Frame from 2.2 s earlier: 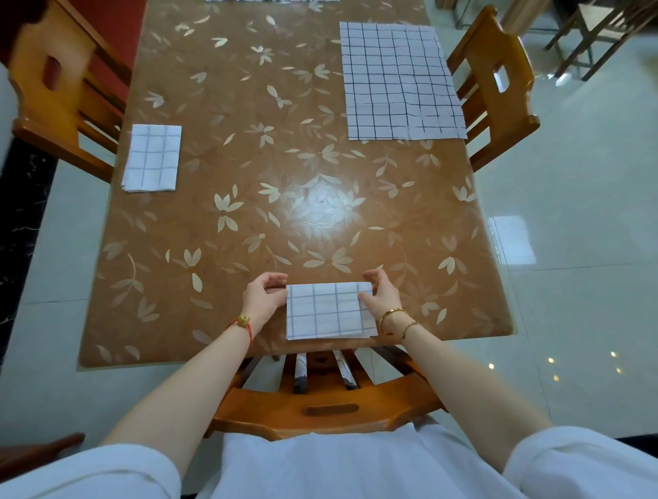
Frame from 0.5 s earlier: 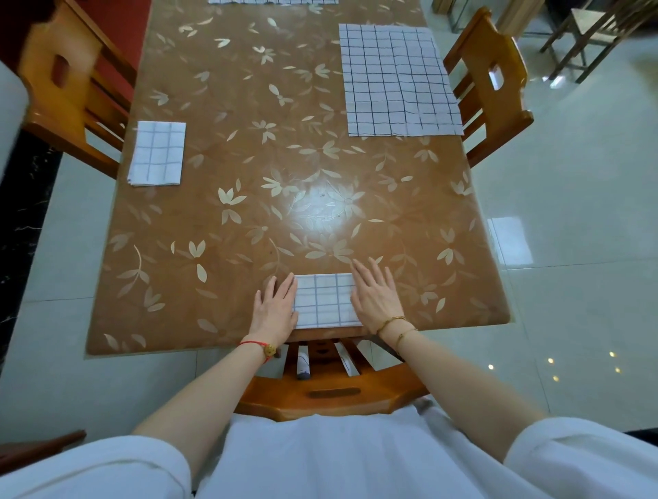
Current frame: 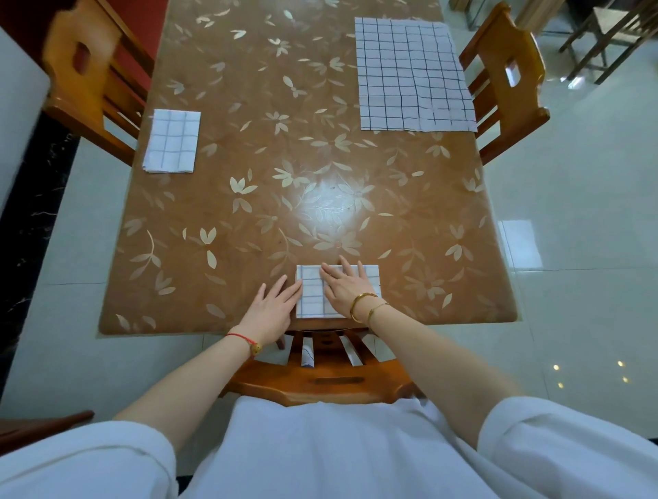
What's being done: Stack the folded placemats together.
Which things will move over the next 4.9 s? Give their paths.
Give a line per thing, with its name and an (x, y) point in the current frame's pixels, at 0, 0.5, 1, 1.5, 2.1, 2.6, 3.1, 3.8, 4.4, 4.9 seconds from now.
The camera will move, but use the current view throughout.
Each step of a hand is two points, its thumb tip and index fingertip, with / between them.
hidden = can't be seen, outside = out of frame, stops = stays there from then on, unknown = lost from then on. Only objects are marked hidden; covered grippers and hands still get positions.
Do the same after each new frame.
small folded white grid placemat: (338, 291) (338, 293) (339, 293) (340, 293) (339, 292) (341, 293) (348, 297) (388, 291) (551, 340) outside
left hand: (291, 310)/(303, 282) (287, 316)/(306, 299) (286, 329)/(307, 306) (297, 316)/(305, 304) (299, 296)/(292, 290) (302, 298)/(296, 294) (310, 293)/(307, 292) (345, 286)/(341, 275) (517, 318)/(510, 305) (629, 325)/(628, 314)
right hand: (326, 284)/(321, 266) (327, 299)/(318, 276) (335, 329)/(325, 315) (384, 311)/(383, 316) (378, 272)/(380, 264) (374, 271)/(376, 264) (386, 276)/(384, 274) (427, 271)/(423, 285) (585, 343)/(587, 351) outside

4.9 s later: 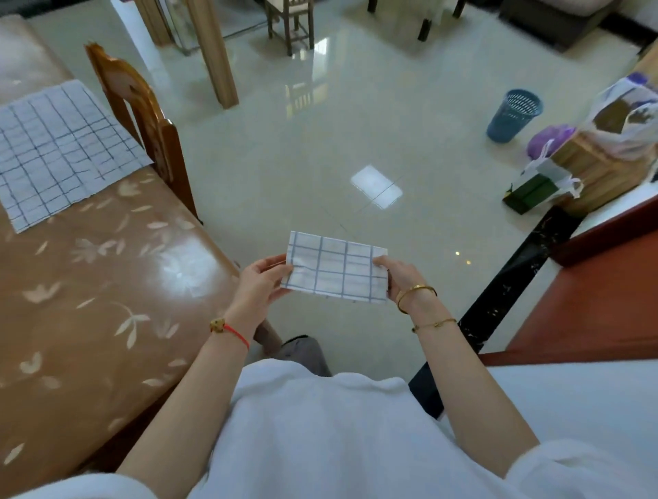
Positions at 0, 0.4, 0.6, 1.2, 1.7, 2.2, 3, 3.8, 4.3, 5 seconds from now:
small folded white grid placemat: (336, 266) (338, 192) (331, 147) (300, 67) outside outside outside outside outside outside
left hand: (291, 269)/(289, 259) (297, 197)/(295, 188) (292, 153)/(288, 145) (268, 78)/(265, 71) (221, 6)/(219, 2) outside outside outside outside outside
right hand: (372, 263)/(373, 267) (364, 182)/(362, 189) (359, 136)/(354, 137) (324, 51)/(323, 58) outside outside outside outside outside outside

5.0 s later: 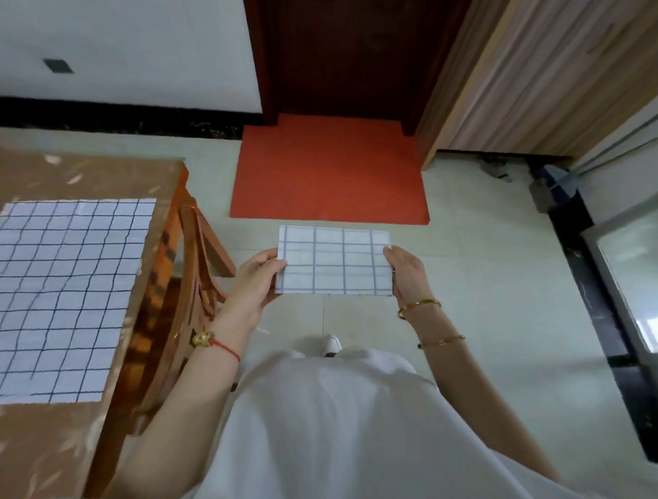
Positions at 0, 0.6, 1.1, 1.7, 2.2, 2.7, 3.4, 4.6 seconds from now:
small folded white grid placemat: (335, 260) (301, 146) (233, 66) (160, 17) (99, 17) outside outside outside
left hand: (283, 260)/(291, 250) (262, 150)/(265, 139) (197, 66)/(200, 57) (131, 22)/(131, 17) (79, 22)/(74, 15) outside outside outside
right hand: (384, 252)/(392, 268) (334, 130)/(327, 137) (261, 52)/(255, 51) outside outside outside outside outside

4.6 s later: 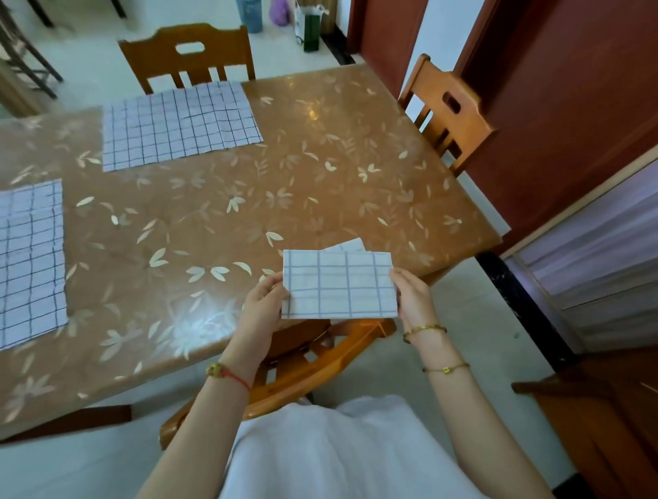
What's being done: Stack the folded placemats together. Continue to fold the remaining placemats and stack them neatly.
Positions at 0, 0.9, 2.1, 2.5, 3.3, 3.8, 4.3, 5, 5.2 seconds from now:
small folded white grid placemat: (338, 285) (338, 213) (317, 232) stops
left hand: (286, 293)/(295, 275) (308, 227)/(303, 212) (291, 247)/(286, 235) (289, 247)/(283, 235) (194, 333)/(201, 317) outside outside outside outside
right hand: (389, 270)/(379, 268) (377, 209)/(373, 205) (353, 221)/(349, 216) (356, 221)/(352, 215) (289, 257)/(280, 264) (93, 472)/(82, 487) outside outside outside

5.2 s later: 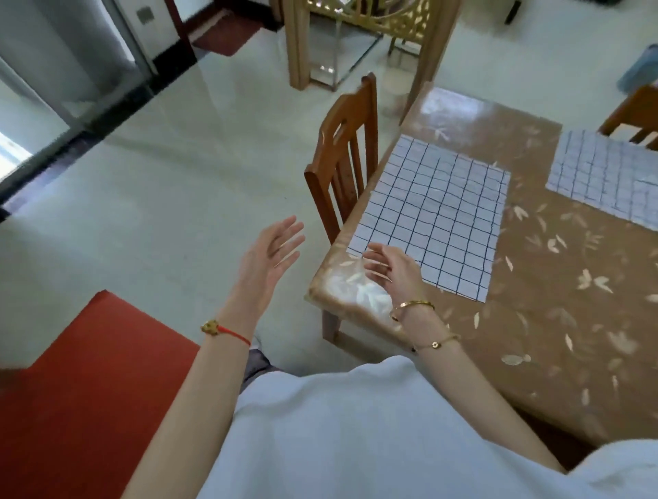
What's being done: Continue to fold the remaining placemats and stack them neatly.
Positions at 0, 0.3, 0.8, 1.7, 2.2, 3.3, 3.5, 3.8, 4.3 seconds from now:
left hand: (281, 224)/(297, 218) (268, 156)/(287, 159) (287, 90)/(304, 99) (394, 63)/(403, 77) (416, 59)/(421, 74) (418, 90)/(426, 95) (415, 106)/(423, 107) (415, 126)/(420, 124) (407, 139)/(415, 131)
right hand: (381, 249)/(368, 249) (341, 205)/(332, 204) (334, 169)/(333, 170) (397, 153)/(397, 152) (383, 134)/(387, 134) (433, 146)/(432, 147) (460, 147)/(456, 149) (497, 151)/(497, 156) (502, 171)/(516, 175)

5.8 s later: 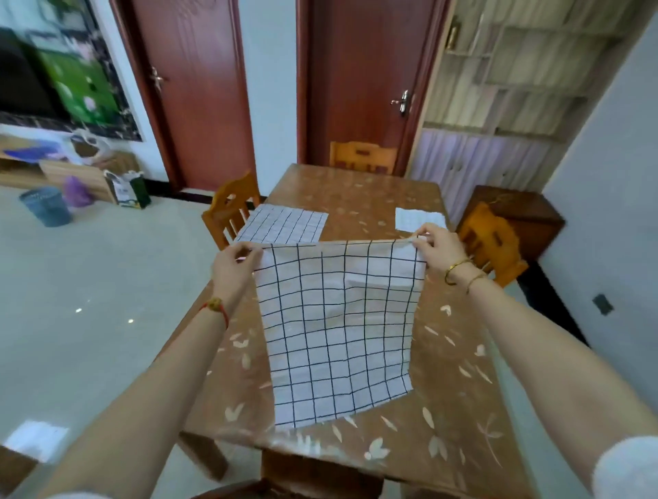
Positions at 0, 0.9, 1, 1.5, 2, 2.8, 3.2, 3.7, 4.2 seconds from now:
white placemat with black grid: (339, 329) (374, 267) (372, 270) (366, 309) (355, 344) (350, 347) (347, 371) (346, 378) (345, 378)
left hand: (261, 250)/(263, 254) (287, 121)/(281, 122) (286, 122)/(281, 123) (292, 170)/(289, 171) (296, 227)/(295, 230) (281, 309)/(282, 306) (268, 368)/(267, 366) (272, 397)/(276, 394) (290, 354)/(295, 338)
right hand: (415, 239)/(415, 241) (523, 159)/(526, 165) (523, 157)/(527, 163) (491, 199)/(491, 207) (448, 255)/(451, 260) (423, 329)/(432, 332) (420, 354)/(419, 380) (414, 385)/(412, 401) (369, 354)/(367, 350)

